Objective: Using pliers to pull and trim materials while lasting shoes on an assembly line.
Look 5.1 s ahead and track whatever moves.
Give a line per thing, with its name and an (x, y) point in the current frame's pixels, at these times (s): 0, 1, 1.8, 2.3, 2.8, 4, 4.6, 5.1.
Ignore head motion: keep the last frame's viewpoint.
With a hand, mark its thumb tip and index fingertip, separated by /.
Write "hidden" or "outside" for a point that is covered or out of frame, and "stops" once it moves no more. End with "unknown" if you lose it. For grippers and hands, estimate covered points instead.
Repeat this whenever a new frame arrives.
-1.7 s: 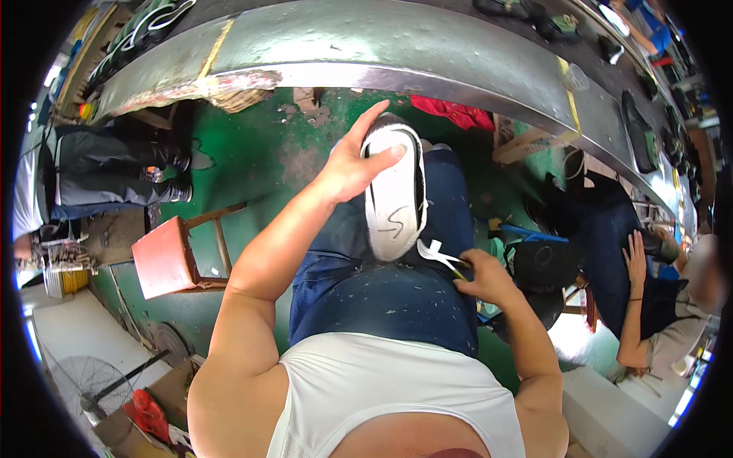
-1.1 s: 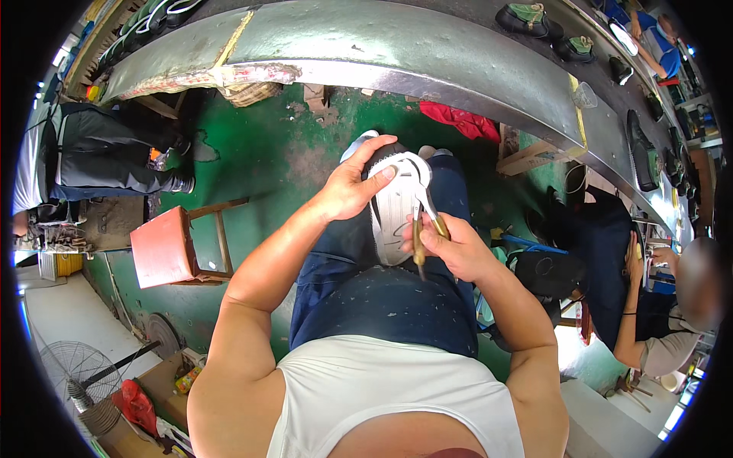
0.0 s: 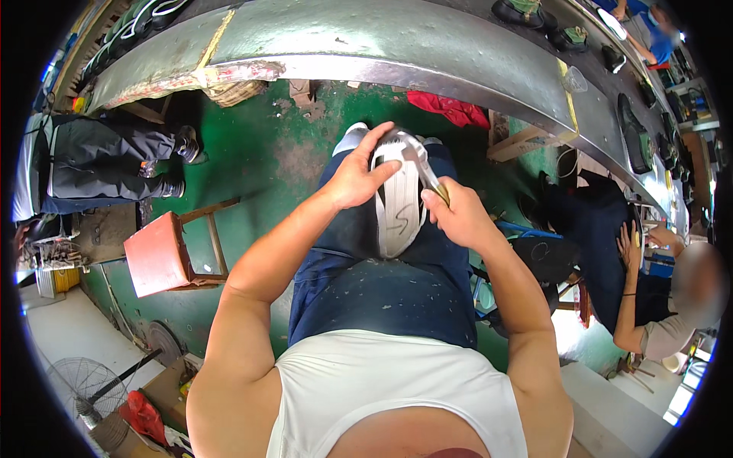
metal lasting pliers: (427, 175) (430, 217) (435, 188) (454, 183) (429, 178) (445, 205) (432, 202) (433, 198)
black shoe on green last: (399, 195) (421, 197) (417, 191) (415, 189) (411, 194) (416, 200) (411, 194) (414, 194)
left hand: (395, 164)/(392, 130) (397, 232)/(394, 187) (400, 191)/(398, 169) (413, 196)/(419, 167) (398, 211)/(379, 184) (405, 163)/(419, 174) (415, 169)/(408, 156) (410, 177)/(417, 152)
right hand: (423, 200)/(432, 195) (452, 236)/(448, 213) (450, 213)/(453, 194) (460, 203)/(464, 204) (439, 197)/(446, 199) (454, 227)/(457, 209) (431, 225)/(430, 225) (430, 214)/(423, 218)

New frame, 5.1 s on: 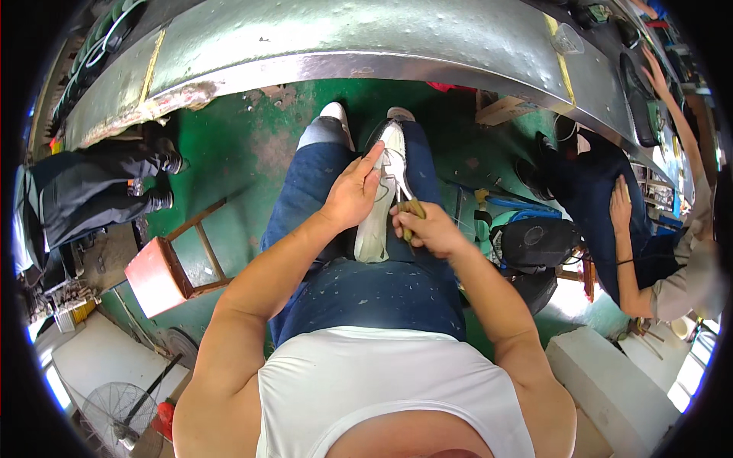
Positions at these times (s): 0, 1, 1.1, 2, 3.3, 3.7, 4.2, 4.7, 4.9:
metal lasting pliers: (404, 192) (415, 225) (400, 226) (387, 219) (410, 247) (404, 265) (414, 214) (443, 145) (474, 65)
black shoe on green last: (381, 192) (381, 192) (383, 194) (385, 198) (389, 198) (390, 193) (391, 195) (369, 193) (297, 122)
left hand: (375, 173)/(380, 144) (386, 172)/(384, 160) (389, 174)/(386, 162) (391, 177)/(386, 168) (385, 209)/(371, 166) (385, 216)/(363, 176) (382, 244)/(357, 188) (375, 159)/(379, 158) (294, 89)/(298, 69)
right hand: (402, 212)/(396, 214) (427, 244)/(433, 236) (421, 247)/(426, 230) (416, 239)/(424, 223) (425, 266)/(430, 261) (431, 276)/(432, 269) (416, 250)/(424, 252) (446, 173)/(445, 179) (470, 88)/(482, 78)

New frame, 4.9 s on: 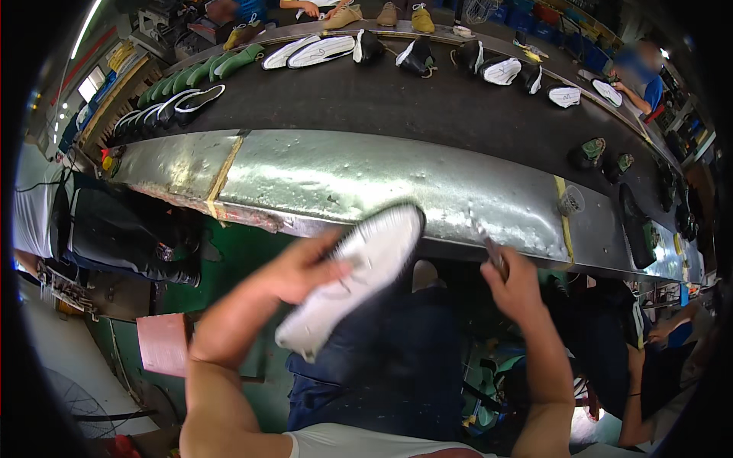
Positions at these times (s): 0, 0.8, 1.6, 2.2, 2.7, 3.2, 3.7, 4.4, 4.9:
metal lasting pliers: (489, 244) (481, 147) (472, 147) (482, 140) (480, 308) (424, 361) (387, 355) (397, 346) (390, 340)
black shoe on green last: (349, 281) (302, 97) (336, 107) stops
black shoe on green last: (368, 47) (368, 47) (373, 46) (344, 242) (388, 364) (375, 353) (353, 356) (361, 356) (363, 351)
left hand: (355, 262)/(356, 238) (368, 87)/(350, 83) (357, 42)/(359, 47) (338, 315)/(334, 277) (437, 350)/(426, 314) (386, 322)/(388, 284) (344, 330)/(355, 286) (361, 320)/(361, 285) (362, 309)/(364, 282)
right hand: (483, 265)/(494, 254) (487, 164)/(498, 151) (477, 164)/(489, 151) (489, 157)/(500, 145) (468, 336)/(476, 325) (420, 388)/(423, 376) (390, 375)/(378, 371) (392, 368)/(392, 364) (388, 359)/(383, 358)

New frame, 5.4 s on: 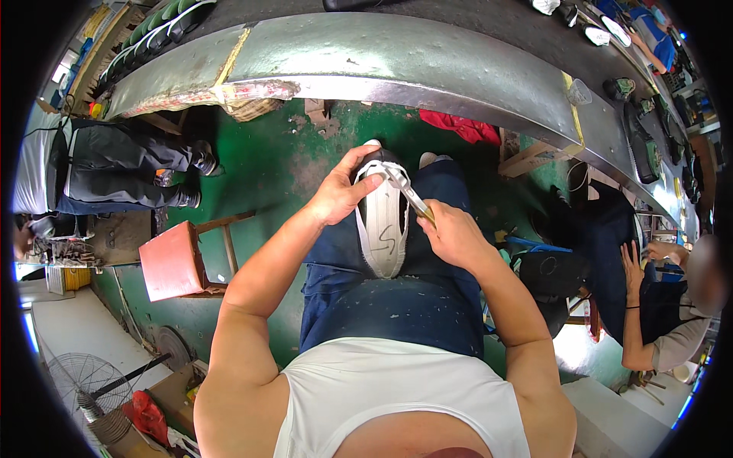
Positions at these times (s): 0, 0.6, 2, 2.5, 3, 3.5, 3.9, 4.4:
metal lasting pliers: (412, 197) (467, 196) (462, 220) (437, 235) (423, 242) (457, 222) (453, 198) (441, 231)
black shoe on green last: (383, 214) (406, 240) (423, 219) (435, 222) (427, 217) stops
left hand: (379, 174)/(378, 149) (397, 264)/(397, 199) (395, 233)/(418, 202) (404, 247)/(415, 208) (396, 200)/(405, 202) (421, 221)/(432, 194) (425, 236)/(436, 205) (408, 257)/(404, 204)
right hand: (423, 221)/(428, 212) (440, 228)/(438, 203) (447, 245)/(452, 235) (459, 250)/(462, 232) (434, 266)/(437, 249) (461, 244)/(466, 239) (454, 213)/(465, 215) (442, 249)/(445, 247)

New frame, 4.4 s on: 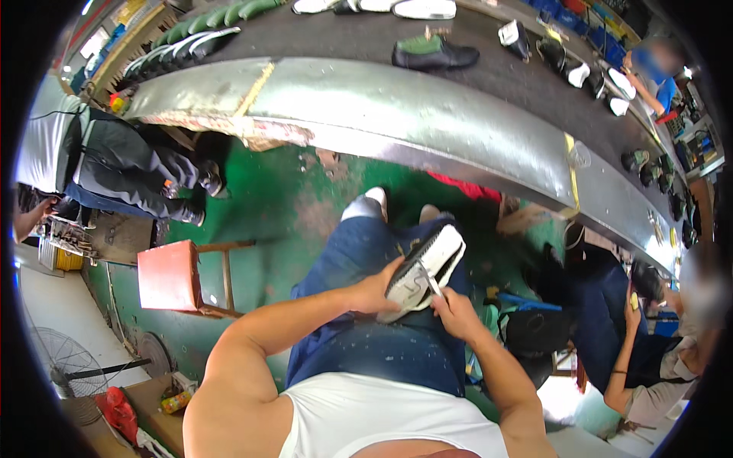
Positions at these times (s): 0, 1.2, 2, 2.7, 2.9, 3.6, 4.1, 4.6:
metal lasting pliers: (433, 284) (444, 275) (440, 278) (446, 279) (452, 250) (425, 298) (421, 325) (427, 323)
left hand: (400, 306)/(401, 256) (415, 237)/(424, 246) (418, 237)/(428, 245) (434, 243)/(429, 241) (437, 248)/(429, 243) (429, 252)/(422, 246) (429, 275)/(416, 241) (406, 295)/(396, 267)
right hand: (433, 301)/(435, 299) (454, 293)/(462, 276) (445, 293)/(441, 291) (455, 284)/(445, 293) (458, 257)/(455, 271) (434, 309)/(441, 302) (437, 336)/(446, 326) (440, 334)/(445, 340)

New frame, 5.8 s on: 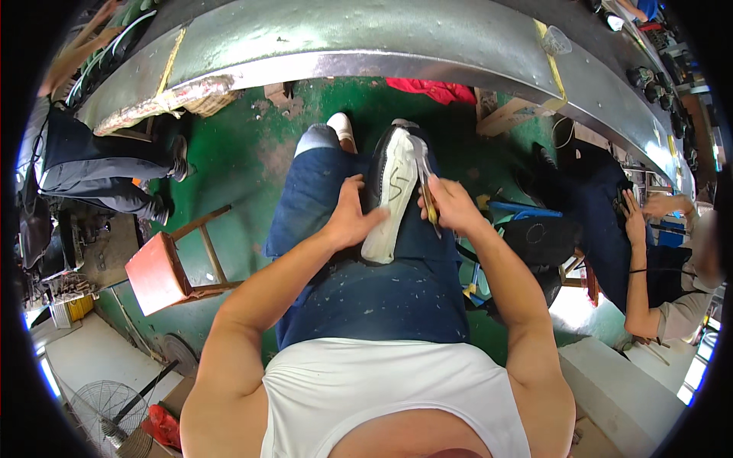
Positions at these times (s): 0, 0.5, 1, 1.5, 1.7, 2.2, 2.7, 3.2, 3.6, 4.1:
metal lasting pliers: (426, 189) (427, 231) (417, 247) stops
black shoe on green last: (392, 195) (382, 112) (375, 87) (371, 73) (368, 32) outside outside stops
black shoe on green last: hidden hidden hidden hidden outside outside outside outside outside (361, 187)
left hand: (383, 209)/(362, 175) (326, 70)/(385, 79) (331, 65)/(385, 63) (329, 51)/(380, 52) (329, 7)/(374, 12) outside outside outside outside (324, 216)/(319, 160)
right hand: (427, 179)/(422, 197) (425, 239)/(437, 237) (418, 177)/(425, 139) (431, 87)/(437, 56) (464, 51)/(480, 29) (461, 63)/(480, 36) (472, 76)/(488, 45) (467, 71)/(487, 53) (461, 63)/(476, 40) (442, 114)/(444, 97)

